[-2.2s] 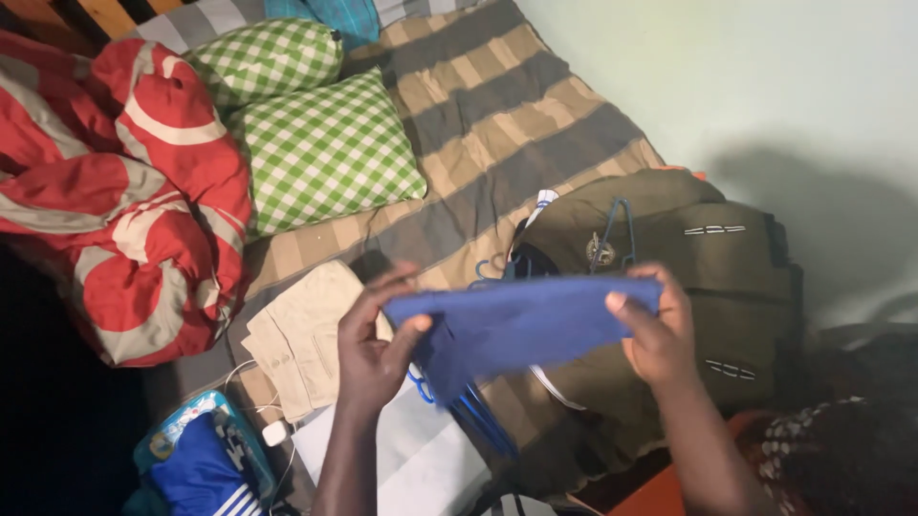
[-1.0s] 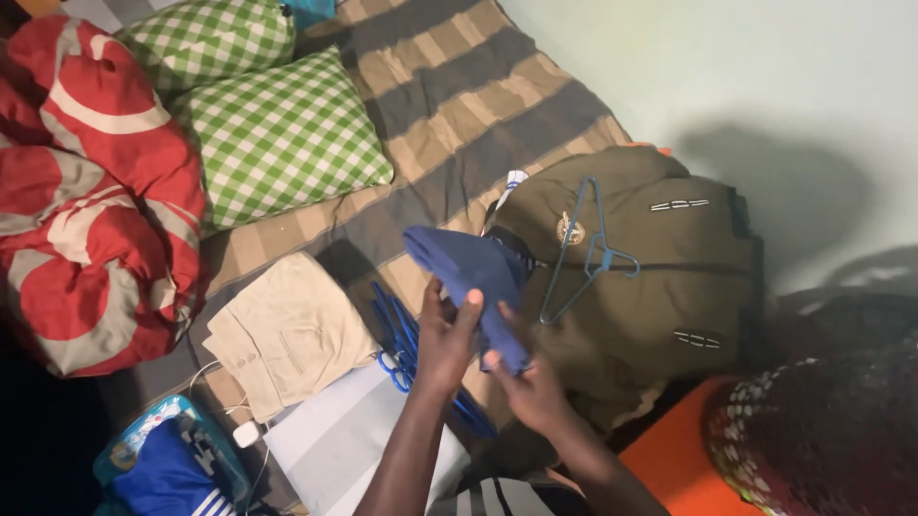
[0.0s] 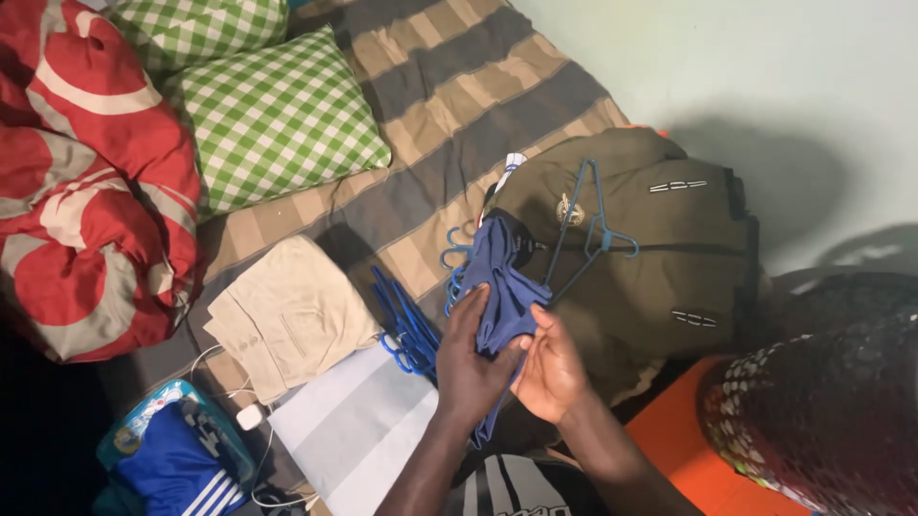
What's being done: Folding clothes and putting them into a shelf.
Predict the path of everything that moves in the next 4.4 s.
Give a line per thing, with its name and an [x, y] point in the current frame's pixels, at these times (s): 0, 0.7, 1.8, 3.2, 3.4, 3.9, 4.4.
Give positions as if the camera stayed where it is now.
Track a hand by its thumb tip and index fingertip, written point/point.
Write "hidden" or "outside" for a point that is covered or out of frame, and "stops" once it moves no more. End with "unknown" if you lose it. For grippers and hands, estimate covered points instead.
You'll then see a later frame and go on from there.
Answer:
navy blue folded trousers: [499, 287] [483, 280] [465, 363] [406, 440] [360, 413] [288, 321] [292, 311]
left hand: [521, 335]/[486, 287] [472, 316]/[486, 311] [430, 346]/[444, 324] [345, 454]/[340, 438] [298, 440]/[297, 420] [248, 345]/[230, 338] [245, 353]/[243, 350]
right hand: [539, 305]/[503, 300] [496, 326]/[489, 304] [499, 402]/[487, 342] [464, 408]/[453, 372] [422, 383]/[417, 350] [352, 335]/[356, 314] [346, 310]/[354, 289]

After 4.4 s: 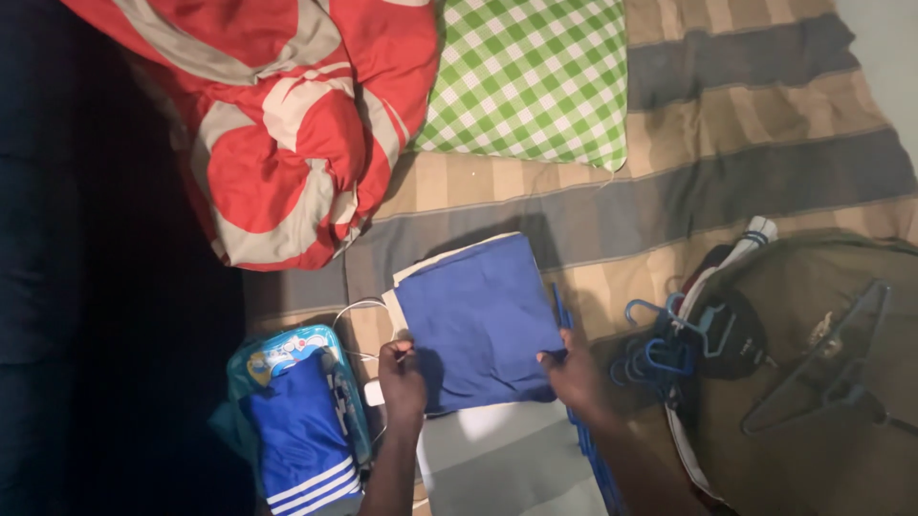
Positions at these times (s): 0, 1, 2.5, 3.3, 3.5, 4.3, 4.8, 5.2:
royal blue garment with white stripes: [304, 437] [304, 437] [304, 437] [311, 434] [321, 432] [307, 451] [350, 453] [317, 487]
left hand: [412, 350]/[410, 344] [434, 407]/[388, 372] outside [313, 461]/[313, 450] [321, 454]/[298, 448] [307, 467]/[308, 464] [330, 443]/[331, 420] [309, 430]/[327, 415]
right hand: [540, 354]/[554, 330] [555, 387]/[568, 362] outside/[455, 515] [323, 481]/[343, 446] [339, 462]/[360, 435] [362, 452]/[345, 454] [396, 453]/[375, 456] [330, 511]/[326, 498]

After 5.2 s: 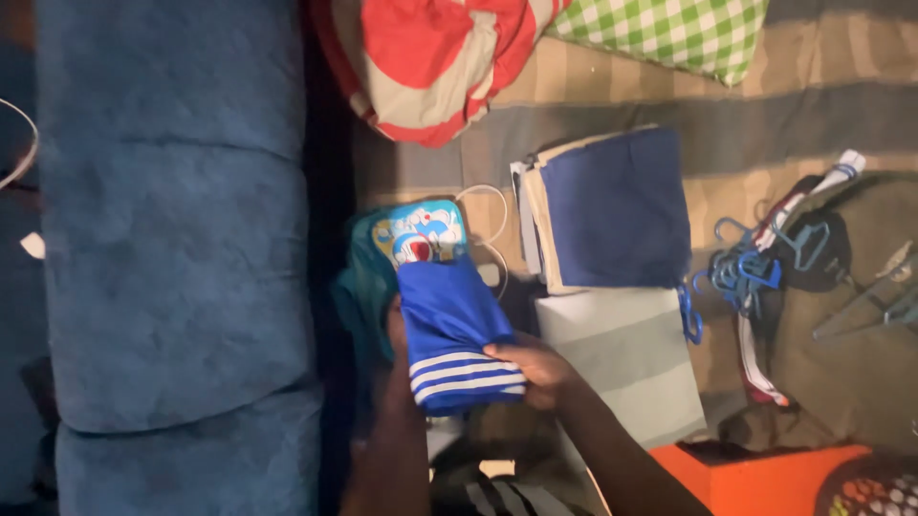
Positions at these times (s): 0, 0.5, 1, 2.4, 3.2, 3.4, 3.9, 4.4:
royal blue garment with white stripes: [456, 337] [465, 330] [471, 325] [543, 360] [447, 310] stops
navy, white and turquoise striped cloth: hidden hidden hidden [492, 350] [458, 355] [519, 393] [545, 392] [557, 401]
small navy and white striped cloth: hidden hidden hidden [447, 282] [427, 294] [499, 324] [427, 300] [434, 334]
left hand: [413, 296]/[429, 285] [428, 304]/[440, 293] [417, 297]/[443, 286] [453, 334]/[442, 294] [431, 338]/[425, 304] [469, 350]/[483, 338] [425, 314]/[401, 304] [499, 391]/[519, 398]
right hand: [491, 351]/[475, 344] [488, 354]/[499, 319] [504, 315]/[506, 295] [519, 312]/[490, 302] [522, 327]/[506, 309] [530, 375]/[522, 352] [586, 373]/[568, 353] [639, 424]/[627, 390]

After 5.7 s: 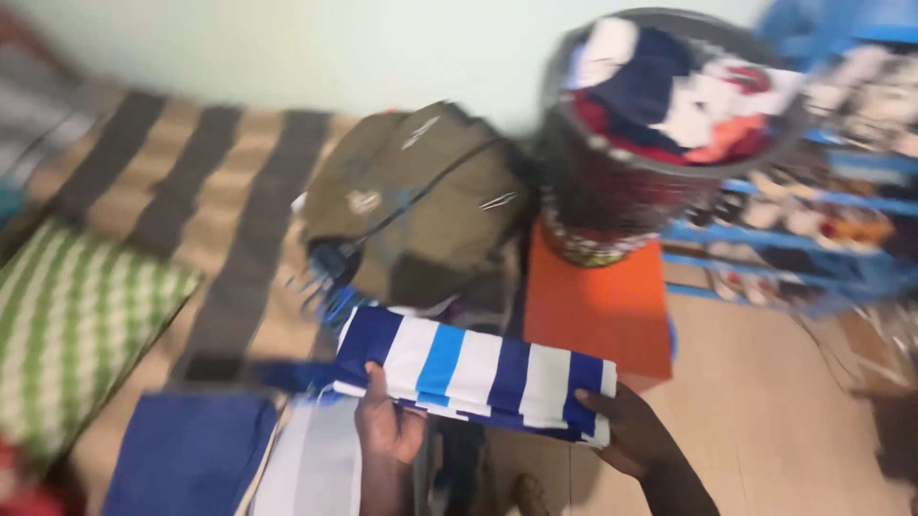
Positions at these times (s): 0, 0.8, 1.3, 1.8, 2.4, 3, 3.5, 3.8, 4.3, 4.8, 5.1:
navy, white and turquoise striped cloth: [473, 373] outside outside outside outside outside outside outside outside outside outside
left hand: [373, 363]/[400, 347] outside outside outside outside outside outside outside outside outside outside
right hand: [581, 394]/[561, 374] outside/[884, 365] outside outside outside outside outside outside outside outside outside

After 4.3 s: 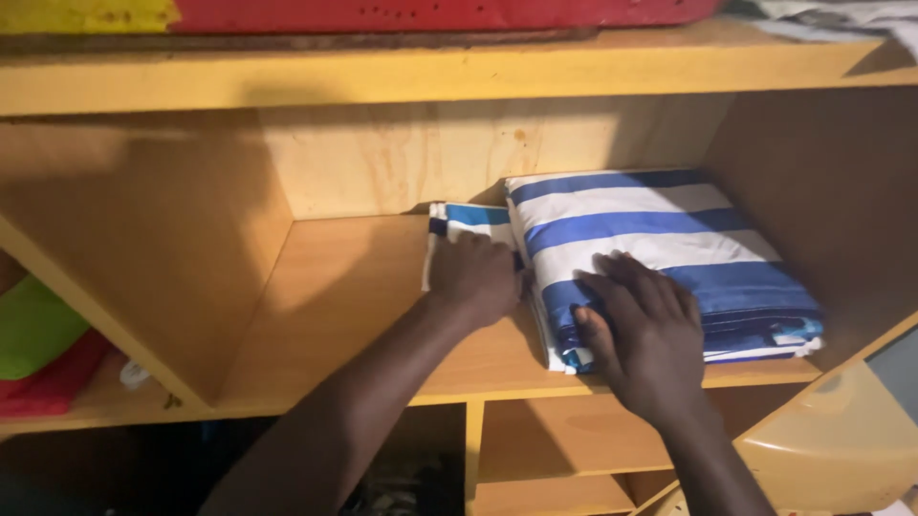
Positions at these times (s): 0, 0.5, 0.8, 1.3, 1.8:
navy, white and turquoise striped cloth: [473, 244] [421, 233] [445, 231] [448, 224] [453, 254]
left hand: [522, 280]/[488, 262] [474, 274]/[463, 210] [495, 270]/[492, 217] [506, 253]/[500, 207] [385, 388]/[355, 334]
right hand: [583, 313]/[586, 276] [584, 310]/[587, 275] [581, 311]/[585, 274] [568, 312]/[577, 268] [628, 365]/[604, 341]

